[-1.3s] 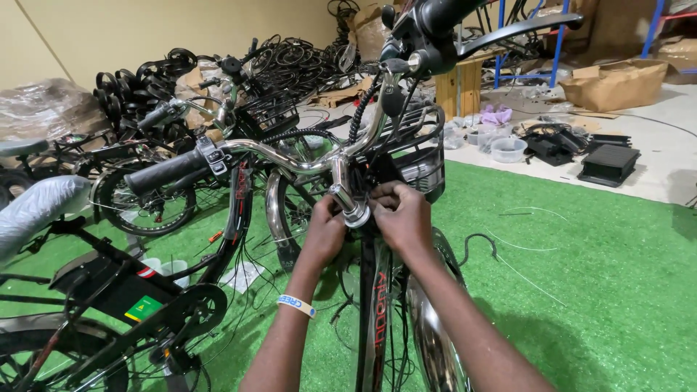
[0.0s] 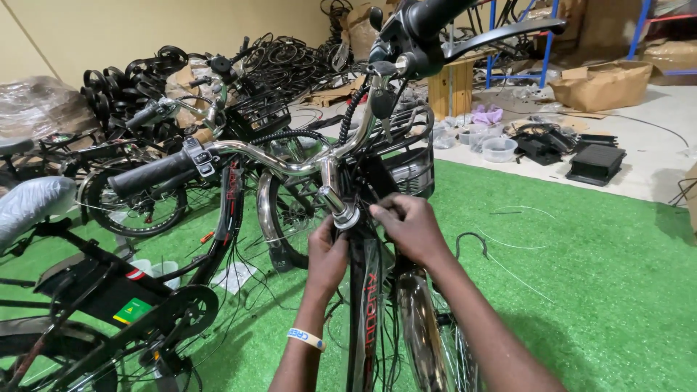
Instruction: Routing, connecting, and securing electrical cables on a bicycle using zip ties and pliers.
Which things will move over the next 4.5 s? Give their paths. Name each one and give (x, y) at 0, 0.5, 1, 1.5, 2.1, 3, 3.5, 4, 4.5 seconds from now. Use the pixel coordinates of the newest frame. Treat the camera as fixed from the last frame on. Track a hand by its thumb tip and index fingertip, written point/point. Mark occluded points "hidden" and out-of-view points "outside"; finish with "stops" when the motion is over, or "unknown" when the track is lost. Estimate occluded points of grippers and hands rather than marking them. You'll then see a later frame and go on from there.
thin black electrical cable: (370, 211) (407, 235) (393, 289) (635, 378) (469, 317) (376, 248) (339, 285) (315, 271) (352, 302)
left hand: (349, 238)/(351, 217) (336, 274)/(328, 261) (374, 310)/(399, 319) outside outside (346, 249)/(355, 247) (337, 301)/(343, 291) (306, 288)/(307, 280) (341, 304)/(353, 291)
right hand: (377, 213)/(375, 214) (420, 233)/(402, 238) (435, 286)/(399, 295) outside (458, 317)/(474, 306) (380, 243)/(382, 238) (400, 317)/(415, 294) (376, 354)/(377, 340) (385, 334)/(387, 322)

